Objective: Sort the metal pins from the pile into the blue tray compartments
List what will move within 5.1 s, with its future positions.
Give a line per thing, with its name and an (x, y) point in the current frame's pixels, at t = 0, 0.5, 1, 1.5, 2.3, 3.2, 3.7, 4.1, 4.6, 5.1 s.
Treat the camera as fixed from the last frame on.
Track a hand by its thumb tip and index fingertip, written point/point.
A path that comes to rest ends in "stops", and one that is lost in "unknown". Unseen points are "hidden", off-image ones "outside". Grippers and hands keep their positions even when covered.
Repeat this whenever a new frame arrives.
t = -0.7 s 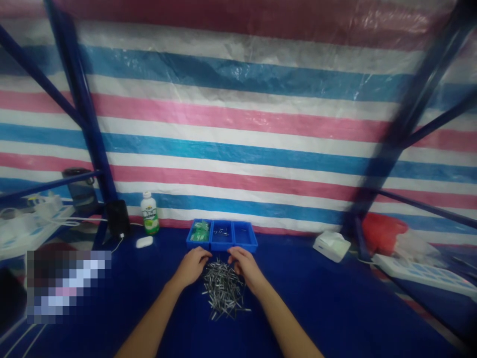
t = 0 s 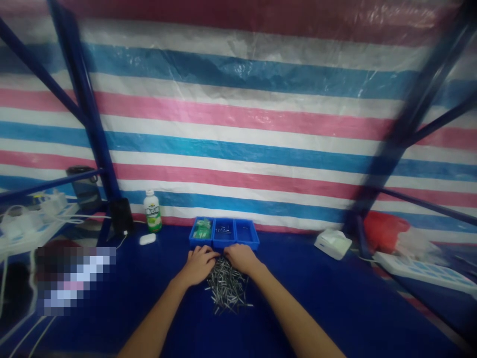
small metal pin: hidden (225, 256) (225, 251) (226, 252) (239, 252) hidden hidden hidden hidden hidden
left hand: (214, 258)/(221, 256) (222, 255)/(224, 254) (220, 250)/(220, 255) (220, 251)/(221, 255) (215, 246)/(219, 252) (210, 255)/(220, 255) (209, 256)/(218, 257) (209, 255)/(217, 256) (208, 255)/(211, 255) (214, 249)/(216, 251)
right hand: (228, 254)/(225, 255) (231, 255)/(229, 256) (228, 248)/(231, 260) (230, 244)/(232, 257) (245, 240)/(244, 248) (225, 256)/(222, 256) (232, 247)/(228, 246) (238, 241)/(236, 242) (242, 235)/(236, 237) (227, 251)/(225, 253)

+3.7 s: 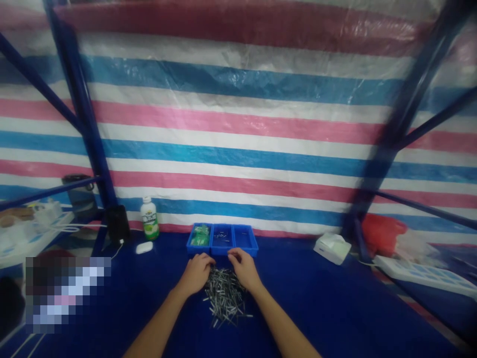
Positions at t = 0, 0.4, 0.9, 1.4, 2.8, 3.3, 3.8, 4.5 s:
small metal pin: hidden hidden hidden (219, 258) (238, 249) hidden hidden hidden
left hand: (208, 263)/(217, 264) (207, 263)/(215, 263) (207, 263)/(210, 263) (212, 256)/(215, 259) (208, 253)/(211, 249) (205, 257)/(210, 248) (203, 263)/(213, 257) (217, 258)/(219, 260)
right hand: (230, 254)/(227, 253) (237, 248)/(235, 248) (241, 242)/(235, 244) (225, 258)/(223, 260) (240, 245)/(240, 253) (231, 258)/(230, 260) (231, 262)/(229, 263) (224, 258)/(222, 254)

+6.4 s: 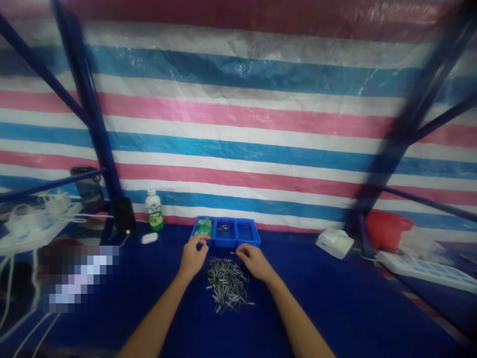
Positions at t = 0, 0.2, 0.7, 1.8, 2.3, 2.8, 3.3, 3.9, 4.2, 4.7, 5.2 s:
small metal pin: hidden hidden hidden hidden hidden (245, 262) (236, 255) (237, 245) hidden hidden hidden
left hand: (203, 247)/(210, 240) (202, 247)/(208, 239) (208, 242)/(210, 237) (208, 246)/(212, 240) (205, 249)/(213, 243) (208, 247)/(214, 243) (208, 251)/(214, 244) (209, 252)/(216, 248) stops
right hand: (239, 254)/(236, 256) (233, 253)/(232, 251) (264, 236)/(262, 234) (243, 247)/(243, 253) (244, 269)/(241, 270) (249, 265)/(248, 264) (240, 259)/(239, 259) (240, 246)/(239, 239) (252, 238)/(251, 246) (241, 244)/(239, 248) (249, 273)/(246, 275)

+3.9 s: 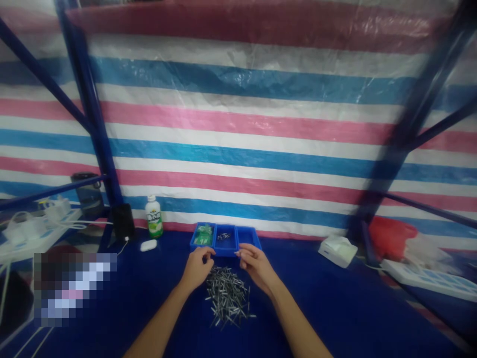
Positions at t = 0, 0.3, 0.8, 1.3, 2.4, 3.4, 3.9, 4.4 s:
left hand: (209, 259)/(215, 254) (208, 259)/(215, 255) (208, 259)/(215, 254) (208, 259)/(216, 256) (211, 253)/(214, 250) (205, 264)/(210, 263) (207, 262)/(210, 267) (208, 262)/(209, 267)
right hand: (241, 253)/(239, 246) (252, 245)/(252, 253) (241, 251)/(239, 255) (250, 281)/(247, 283) (243, 252)/(249, 264) (235, 264)/(233, 263) stops

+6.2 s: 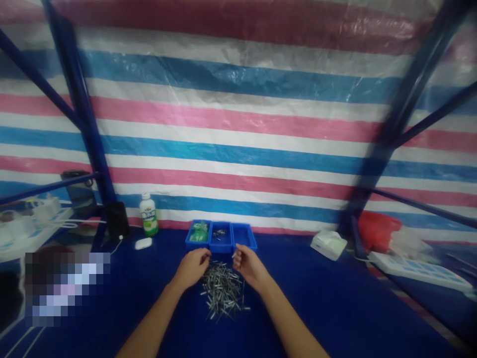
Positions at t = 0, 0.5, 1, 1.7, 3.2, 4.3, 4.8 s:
right hand: (237, 244)/(239, 254) (232, 246)/(228, 248) (232, 246)/(228, 247) (224, 262)/(219, 257) (237, 242)/(234, 242) (229, 249)/(228, 251) (227, 251)/(226, 253)

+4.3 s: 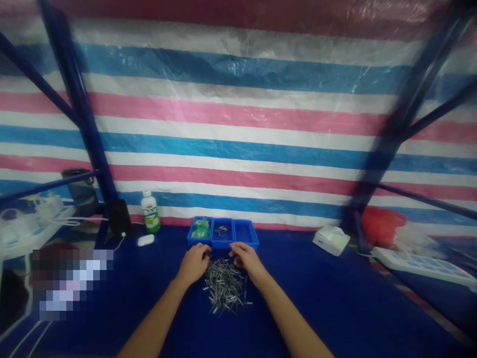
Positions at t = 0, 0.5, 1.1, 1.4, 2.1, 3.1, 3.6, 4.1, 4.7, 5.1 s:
small metal pin: hidden hidden (222, 251) (223, 251) (240, 247) hidden hidden hidden hidden hidden
small metal pin: hidden hidden hidden hidden hidden hidden hidden (211, 250) (220, 250) (229, 243)
left hand: (206, 255)/(213, 253) (207, 254)/(211, 257) (217, 250)/(219, 251) (218, 252)/(220, 253) (207, 248)/(208, 249) (201, 261)/(206, 259) (208, 261)/(210, 263) (209, 247)/(210, 249) (216, 249)/(217, 251) (215, 251)/(215, 249)
right hand: (231, 245)/(230, 247) (229, 248)/(228, 250) (227, 249)/(228, 259) (227, 248)/(229, 257) (246, 238)/(249, 247) (235, 242)/(233, 245) (233, 243)/(232, 246) (224, 252)/(223, 251) (224, 249)/(226, 259) (235, 242)/(234, 247)

